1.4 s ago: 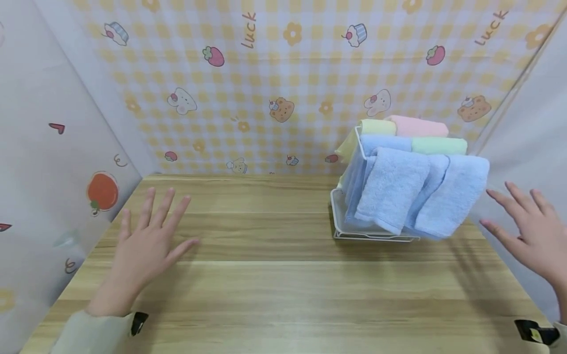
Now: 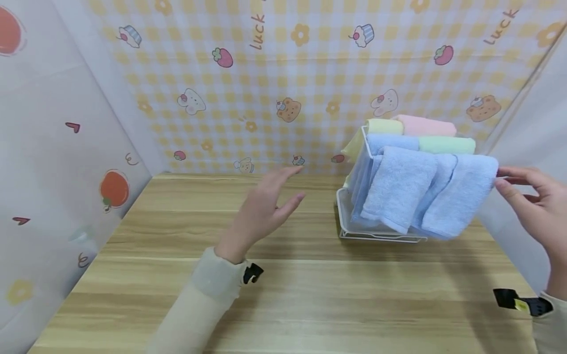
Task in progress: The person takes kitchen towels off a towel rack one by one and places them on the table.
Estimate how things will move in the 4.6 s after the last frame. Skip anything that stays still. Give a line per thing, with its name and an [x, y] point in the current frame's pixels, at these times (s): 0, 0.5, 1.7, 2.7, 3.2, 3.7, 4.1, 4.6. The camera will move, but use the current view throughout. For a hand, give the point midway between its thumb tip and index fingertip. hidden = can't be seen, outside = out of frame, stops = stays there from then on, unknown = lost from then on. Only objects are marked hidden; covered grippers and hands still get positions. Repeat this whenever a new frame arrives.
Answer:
light blue towel: [399, 188] [399, 188] [403, 188] [405, 189] [406, 176] [391, 154] [380, 145] [372, 132]
left hand: [301, 181] [338, 180] [393, 160] [401, 155] [400, 141] [378, 123] [363, 114] [350, 105]
right hand: [499, 172] [488, 172] [486, 175] [482, 174] [481, 175] [480, 177] [475, 176] [474, 176]

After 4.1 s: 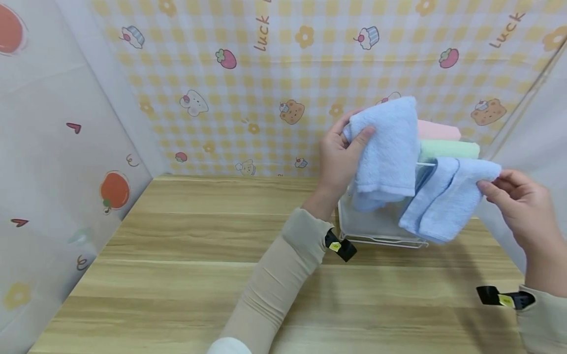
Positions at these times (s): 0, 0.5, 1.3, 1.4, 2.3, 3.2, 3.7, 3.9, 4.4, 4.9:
light blue towel: [385, 148] [377, 135] [363, 121] [361, 120] [292, 140] [242, 188] [231, 196] stops
left hand: [369, 117] [356, 107] [329, 101] [327, 100] [270, 112] [229, 152] [218, 163] [219, 164] [217, 167] [218, 173]

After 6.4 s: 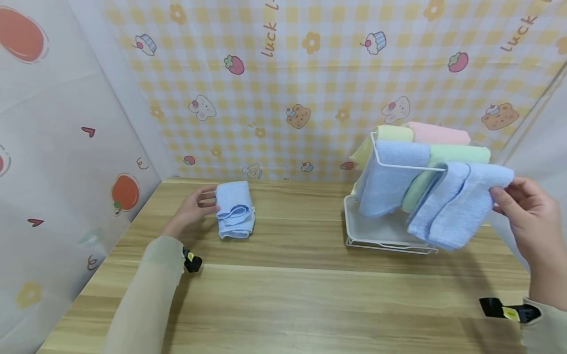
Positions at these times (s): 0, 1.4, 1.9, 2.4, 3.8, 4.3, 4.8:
light blue towel: [459, 204] [459, 204] [459, 204] [459, 204] [469, 207] stops
left hand: [213, 197] [314, 181] [381, 189] [424, 193] [466, 196] [461, 197] [457, 193]

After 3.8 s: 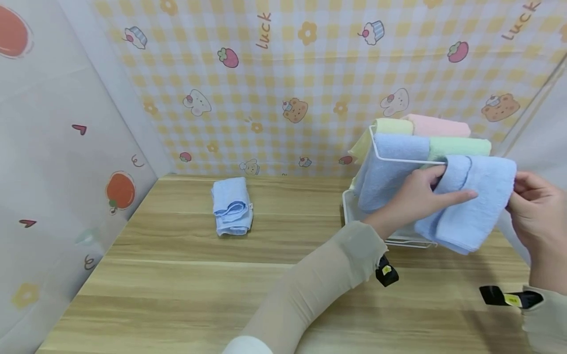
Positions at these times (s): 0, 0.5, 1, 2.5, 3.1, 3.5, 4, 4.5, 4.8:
light blue towel: [470, 202] [470, 202] [469, 198] [438, 165] [423, 152] [414, 148] [403, 139] [382, 133] [367, 129]
left hand: [467, 191] [461, 191] [458, 187] [428, 156] [409, 142] [400, 140] [386, 134] [360, 136] [342, 135]

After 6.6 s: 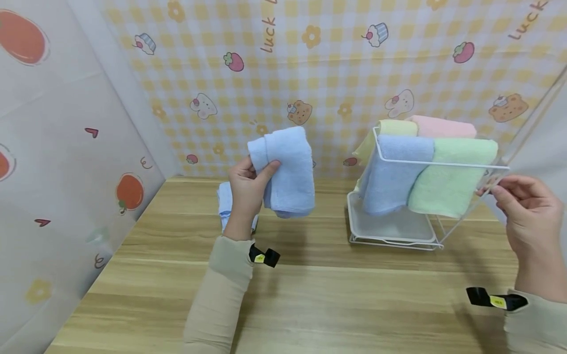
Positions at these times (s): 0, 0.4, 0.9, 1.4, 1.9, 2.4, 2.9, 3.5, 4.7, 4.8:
light blue towel: [286, 170] [281, 188] [274, 199] [274, 198] [272, 203] [271, 206] stops
left hand: [275, 157] [271, 169] [266, 177] [268, 174] [267, 180] [265, 184] [261, 182] [255, 191] [272, 157] [281, 152]

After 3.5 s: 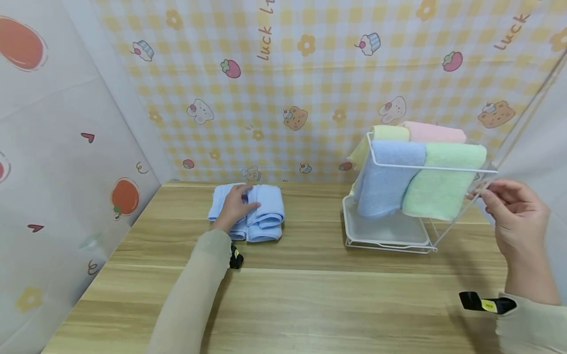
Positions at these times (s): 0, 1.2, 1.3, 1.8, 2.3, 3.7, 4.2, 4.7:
left hand: [252, 195] [269, 162] [277, 157] [329, 136] [376, 130] [392, 147] [393, 145] [396, 143]

